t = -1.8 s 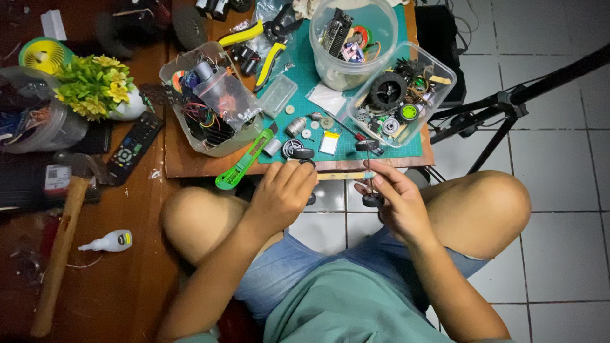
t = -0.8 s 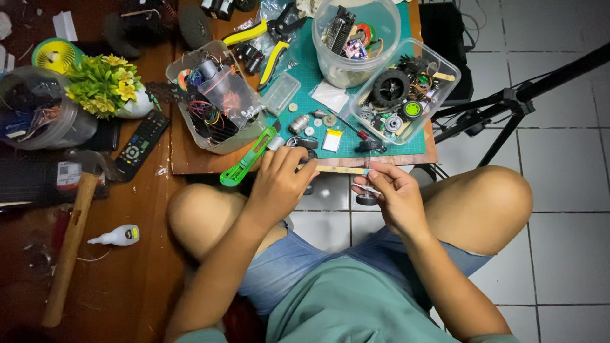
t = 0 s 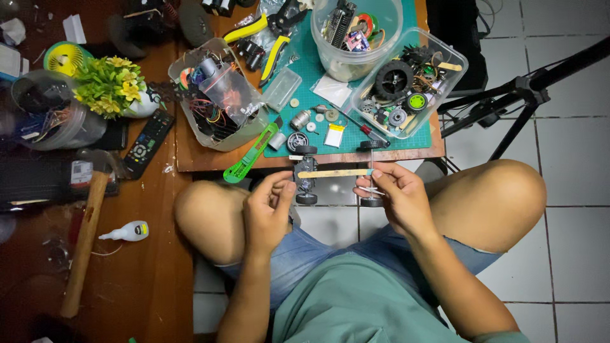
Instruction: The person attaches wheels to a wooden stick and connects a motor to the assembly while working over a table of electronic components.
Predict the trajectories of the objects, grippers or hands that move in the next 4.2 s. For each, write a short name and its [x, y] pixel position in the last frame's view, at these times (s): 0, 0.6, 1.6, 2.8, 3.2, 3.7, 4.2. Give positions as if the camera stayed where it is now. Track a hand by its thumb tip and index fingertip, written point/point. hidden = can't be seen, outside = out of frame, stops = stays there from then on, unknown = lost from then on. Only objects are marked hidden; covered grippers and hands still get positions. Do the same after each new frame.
wooden stick car chassis with wheels: [336, 173] [333, 180] [338, 186] [332, 195] [333, 198] stops
small silver DC motor: [300, 119] [300, 119] [297, 117] [355, 203] [350, 207] stops
left hand: [294, 185]/[291, 173] [294, 183]/[291, 169] [299, 125]/[286, 117] [351, 215]/[350, 198] [350, 218]/[343, 200] [349, 220]/[346, 202] [348, 223]/[345, 203]
right hand: [378, 174]/[371, 168] [374, 180]/[366, 174] [381, 185]/[372, 179] [370, 192]/[361, 187] [367, 196]/[357, 189] stops

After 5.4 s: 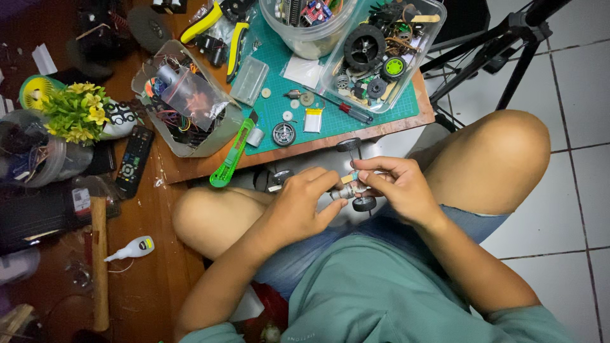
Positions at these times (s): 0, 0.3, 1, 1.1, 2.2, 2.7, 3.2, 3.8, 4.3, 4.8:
wooden stick car chassis with wheels: [326, 184] [327, 186] [329, 188] [329, 188] [331, 189] [330, 189] [330, 189] [331, 188] [330, 166] [297, 129]
small silver DC motor: [341, 192] [341, 193] [345, 193] [345, 193] [345, 196] [346, 196] [346, 196] [346, 193] [345, 175] [315, 141]
left hand: [345, 204]/[338, 187] [344, 205]/[341, 188] [348, 205]/[346, 179] [348, 204]/[346, 180] [348, 207]/[345, 183] [347, 208]/[346, 183] [346, 208]/[345, 183] [346, 206]/[347, 181] [348, 188]/[349, 162] [317, 156]/[315, 120]
right hand: [365, 174]/[355, 165] [364, 174]/[355, 164] [367, 174]/[357, 164] [367, 174]/[357, 164] [367, 176]/[358, 164] [369, 176]/[359, 165] [370, 177]/[359, 165] [371, 176]/[360, 164] [376, 150]/[365, 137] [359, 99]/[345, 88]

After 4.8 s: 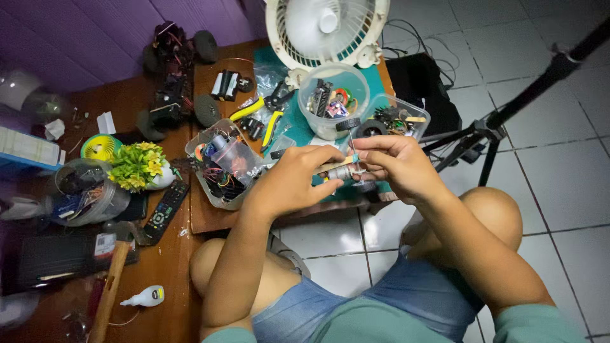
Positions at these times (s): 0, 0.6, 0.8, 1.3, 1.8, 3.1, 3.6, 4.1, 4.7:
wooden stick car chassis with wheels: [324, 169] [317, 164] [322, 167] [326, 173] [327, 177] [329, 179] stops
small silver DC motor: [340, 173] [330, 162] hidden hidden hidden hidden hidden hidden hidden
left hand: [340, 184]/[341, 159] [327, 175]/[330, 157] [327, 176]/[331, 159] [329, 175]/[336, 158] [326, 182]/[336, 165] [331, 190]/[340, 172] [331, 193]/[339, 174] stops
right hand: [367, 153]/[356, 145] [360, 158]/[352, 148] [367, 168]/[361, 157] [369, 181]/[364, 170] [367, 175]/[361, 174] [361, 176]/[354, 173] [362, 177]/[354, 173] stops

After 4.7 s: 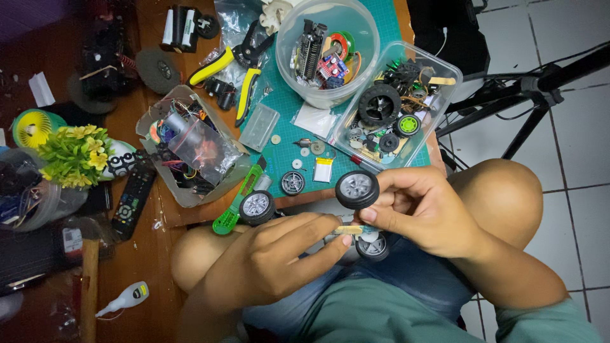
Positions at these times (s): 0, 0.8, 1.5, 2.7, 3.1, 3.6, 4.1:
right hand: [372, 213]/[362, 198] [370, 214]/[360, 196] [368, 216]/[355, 198] [368, 212]/[351, 198] [367, 208]/[349, 204] [366, 208]/[352, 209] [364, 215]/[352, 203]

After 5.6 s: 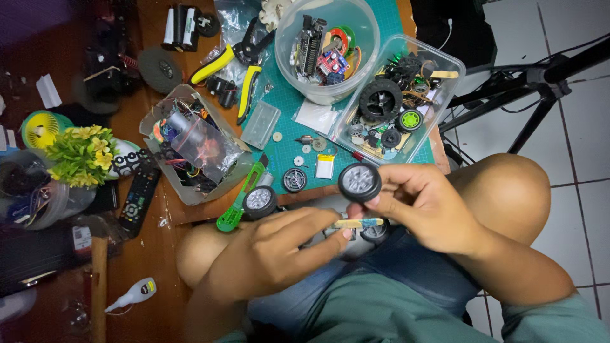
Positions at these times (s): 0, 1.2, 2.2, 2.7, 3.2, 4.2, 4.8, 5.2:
wooden stick car chassis with wheels: [329, 225] [336, 197] [334, 178] [335, 176] [340, 174] [335, 195] stops
small silver DC motor: hidden [332, 202] [331, 178] [331, 174] [336, 175] [332, 185] [332, 190] [331, 189]
left hand: [332, 252]/[344, 233] [322, 205]/[322, 185] [325, 198]/[325, 169] [330, 191]/[323, 167] [331, 193]/[328, 169] [328, 200]/[325, 185] [331, 210]/[332, 191] [330, 210]/[334, 190]
right hand: [371, 201]/[357, 199] [357, 186]/[350, 169] [354, 168]/[350, 146] [360, 165]/[351, 142] [352, 173]/[351, 146] [359, 177]/[354, 153] [356, 182]/[356, 161] [357, 182]/[358, 161]

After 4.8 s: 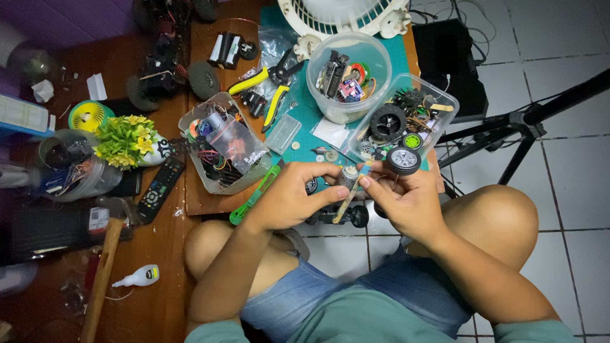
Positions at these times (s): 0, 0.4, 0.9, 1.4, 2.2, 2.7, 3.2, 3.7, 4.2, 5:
wooden stick car chassis with wheels: [350, 195] [348, 199] [344, 199] [347, 202] [347, 205] [347, 202] [348, 200] [348, 198] [347, 200] [336, 216]
small silver DC motor: [348, 177] [346, 178] [348, 181] [339, 174] [345, 179] [345, 178] [346, 177] [346, 174] [347, 177] [341, 196]
left hand: [346, 192]/[346, 181] [345, 193]/[348, 181] [346, 194]/[346, 186] [334, 178]/[337, 181] [341, 186]/[343, 183] [342, 190]/[346, 184] [342, 191]/[346, 184] [344, 185]/[352, 182] [344, 186]/[353, 186] [332, 206]/[344, 209]
right hand: [366, 184]/[366, 167] [366, 184]/[368, 168] [364, 181]/[365, 166] [366, 180]/[364, 165] [366, 181]/[364, 168] [366, 180]/[367, 164] [366, 182]/[365, 166] [367, 178]/[368, 162] [367, 179]/[365, 163] [377, 180]/[365, 171]

